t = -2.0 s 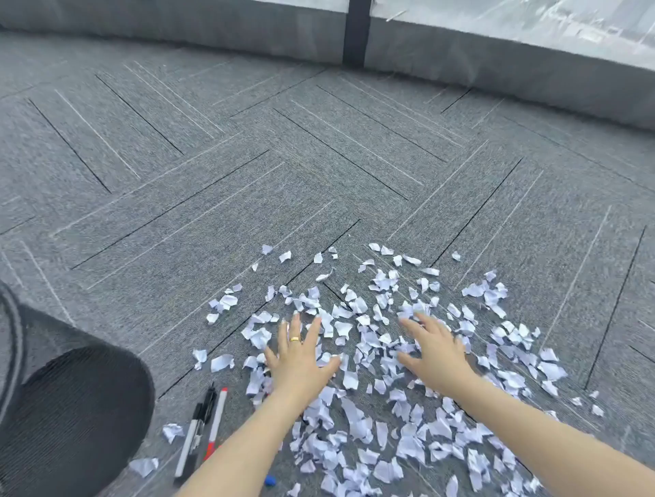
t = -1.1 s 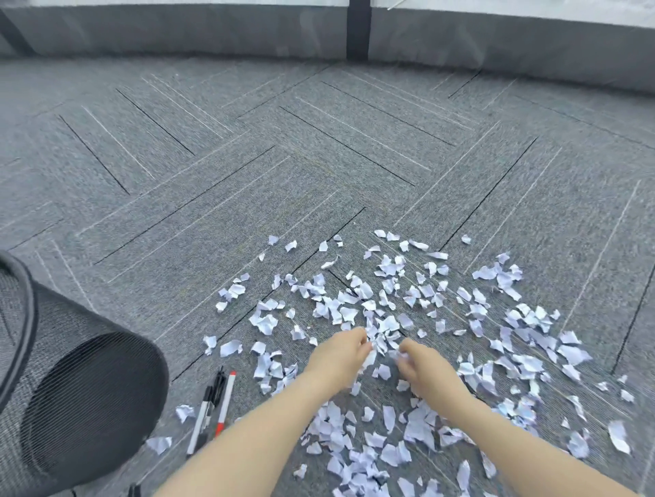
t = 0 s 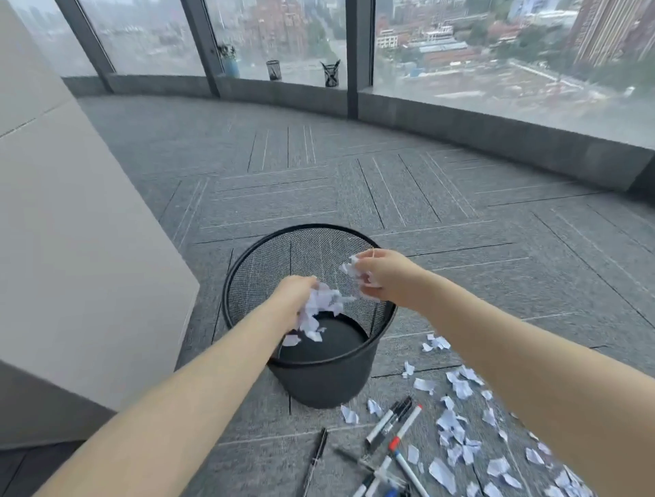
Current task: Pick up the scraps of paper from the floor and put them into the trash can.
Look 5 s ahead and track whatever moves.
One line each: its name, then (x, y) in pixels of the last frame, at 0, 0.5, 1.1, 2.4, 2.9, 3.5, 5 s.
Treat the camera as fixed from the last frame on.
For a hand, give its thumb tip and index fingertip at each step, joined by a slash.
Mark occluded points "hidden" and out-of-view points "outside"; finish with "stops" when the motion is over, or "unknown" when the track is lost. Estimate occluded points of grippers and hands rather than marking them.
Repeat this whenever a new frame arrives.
handful of white paper scraps: (321, 305) (324, 357) stops
left hand: (318, 281)/(321, 285) (316, 262)/(324, 272) (403, 294)/(415, 294) (373, 406)/(372, 414) (409, 389)/(412, 391) (375, 413)/(383, 395) (467, 344)/(456, 323)
right hand: (349, 268)/(347, 267) (352, 254)/(340, 266) (443, 305)/(431, 290) (411, 460)/(403, 446) (474, 480)/(473, 483) (495, 472)/(495, 472) outside

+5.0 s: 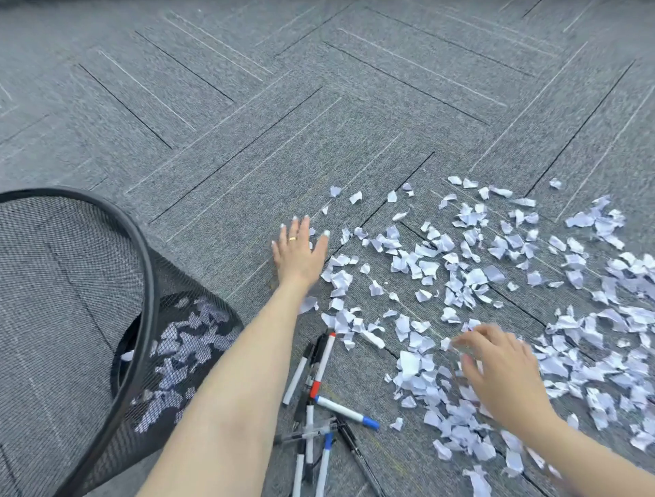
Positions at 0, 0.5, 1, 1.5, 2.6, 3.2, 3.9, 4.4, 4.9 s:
handful of white paper scraps: (394, 343) (399, 352) (402, 354) (391, 331) (40, 391) (81, 456) hidden hidden hidden
left hand: (326, 232)/(307, 216) (378, 287)/(363, 253) (395, 354)/(394, 334) (383, 319)/(382, 332) outside outside (357, 304)/(342, 274) (407, 305)/(394, 267) (360, 200)/(349, 182)
right hand: (462, 359)/(458, 348) (459, 349)/(465, 328) (392, 393)/(402, 336) (412, 326)/(414, 328) (5, 277)/outside (79, 204)/(70, 179) (437, 351)/(438, 336) (415, 346)/(458, 308) (405, 344)/(455, 312)

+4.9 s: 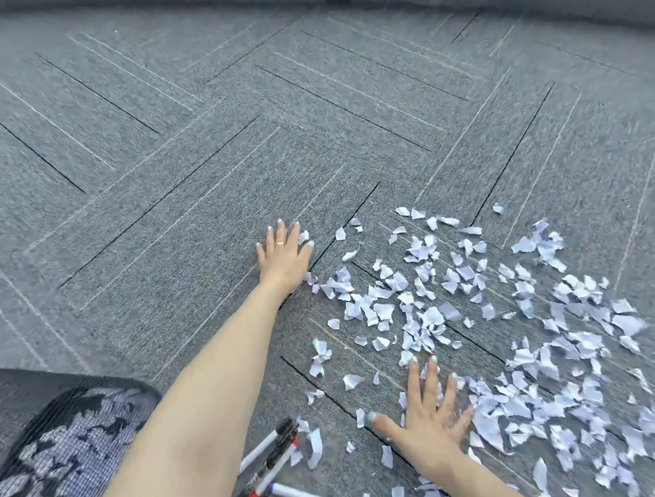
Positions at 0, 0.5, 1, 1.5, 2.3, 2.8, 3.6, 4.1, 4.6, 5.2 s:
handful of white paper scraps: hidden (357, 315) (357, 315) (357, 315) (403, 331) (397, 343) (189, 349) outside outside outside
handful of white paper scraps: hidden hidden hidden (508, 413) (521, 397) (472, 387) (300, 311) outside outside hidden
left hand: (306, 241)/(294, 220) (371, 223)/(365, 205) (384, 250)/(376, 225) (341, 292)/(332, 270) (426, 345)/(419, 342) (431, 346)/(432, 373) (107, 344)/(143, 374) outside outside outside
right hand: (364, 414)/(414, 358) (365, 412)/(414, 358) (369, 411)/(413, 358) (372, 408)/(413, 355) (506, 391)/(515, 366) (464, 392)/(470, 386) (263, 299)/(267, 331) outside outside outside

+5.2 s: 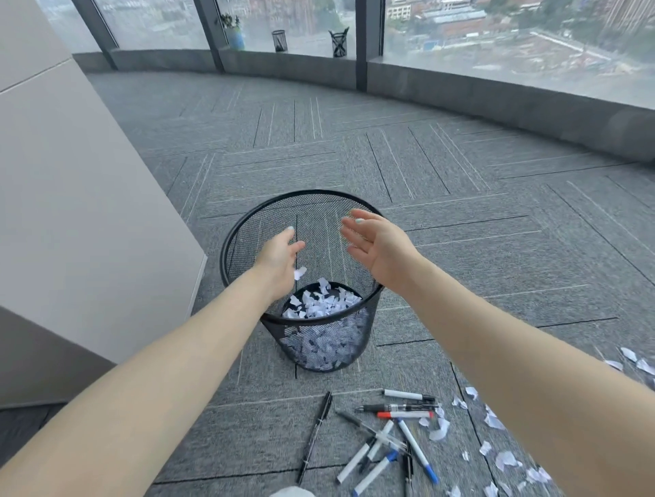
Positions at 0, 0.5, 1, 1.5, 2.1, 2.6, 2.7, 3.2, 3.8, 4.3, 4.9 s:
handful of white paper scraps: hidden hidden hidden hidden (497, 416) (492, 416) (499, 437) (534, 480) outside outside outside
left hand: (295, 232)/(291, 231) (350, 227)/(373, 213) (437, 401)/(460, 379) (400, 403)/(403, 390) (448, 417)/(458, 401) (473, 407)/(468, 379) (488, 430)/(499, 407) (533, 481)/(545, 460) outside outside outside
right hand: (354, 229)/(349, 214) (466, 267)/(459, 249) (577, 442)/(563, 420) (444, 443)/(420, 414) (513, 455)/(506, 445) (503, 404)/(491, 384) (514, 424)/(498, 421) (552, 470)/(536, 459) outside outside outside

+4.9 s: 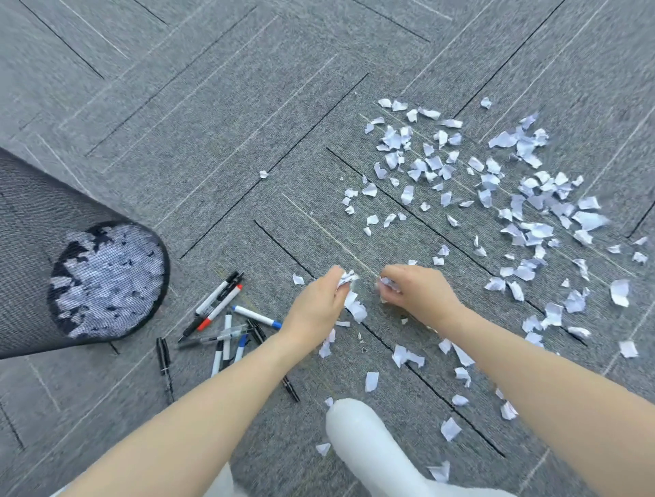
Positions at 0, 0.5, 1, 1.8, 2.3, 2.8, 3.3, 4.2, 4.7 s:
handful of white paper scraps: (346, 289) (197, 137) outside (11, 281) hidden hidden hidden hidden hidden
handful of white paper scraps: (389, 285) (323, 189) outside (28, 261) hidden hidden hidden hidden hidden
handful of white paper scraps: hidden hidden hidden hidden hidden (394, 143) (394, 143) (402, 141) (424, 156)
left hand: (350, 280)/(338, 290) (193, 120)/(210, 126) outside outside outside (263, 191)/(265, 172) (282, 166)/(281, 170) (410, 147)/(412, 125) (436, 178)/(440, 148)
right hand: (378, 283)/(392, 288) (293, 145)/(299, 161) outside outside (114, 66)/(72, 52) (397, 230)/(420, 191) (400, 240)/(427, 205) stops

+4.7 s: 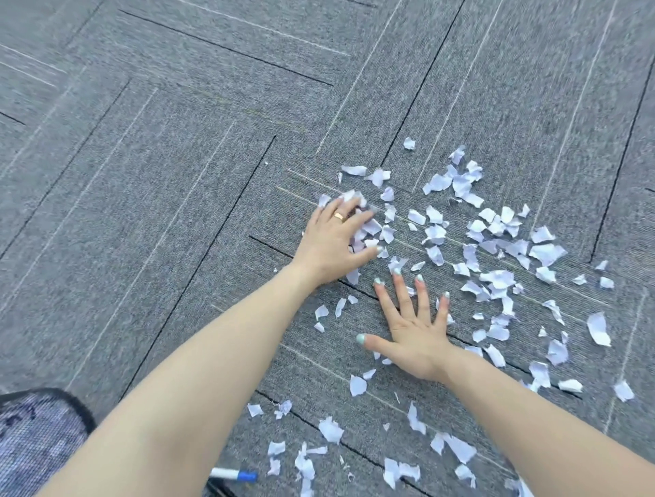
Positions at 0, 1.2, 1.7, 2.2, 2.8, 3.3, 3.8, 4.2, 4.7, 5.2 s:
handful of white paper scraps: (358, 225) (307, 345) (317, 330) (318, 330) (318, 330) (318, 330) (318, 328) (297, 347) outside outside
handful of white paper scraps: hidden (383, 242) (376, 202) (353, 226) (380, 243) (359, 294) (338, 308) (376, 296) (61, 344) outside
left hand: (379, 246)/(374, 207) (308, 341)/(310, 359) (306, 354)/(313, 340) (307, 356)/(312, 338) (307, 356)/(313, 341) (305, 355)/(312, 340) (313, 343)/(310, 335) (297, 341)/(299, 354) outside/(5, 387) outside
right hand: (357, 336)/(374, 281) (366, 243)/(364, 234) (363, 192)/(362, 195) (340, 218)/(337, 221) (362, 227)/(362, 211) (354, 286)/(351, 282) (328, 320)/(330, 296) (358, 290)/(361, 297) (47, 345)/outside outside

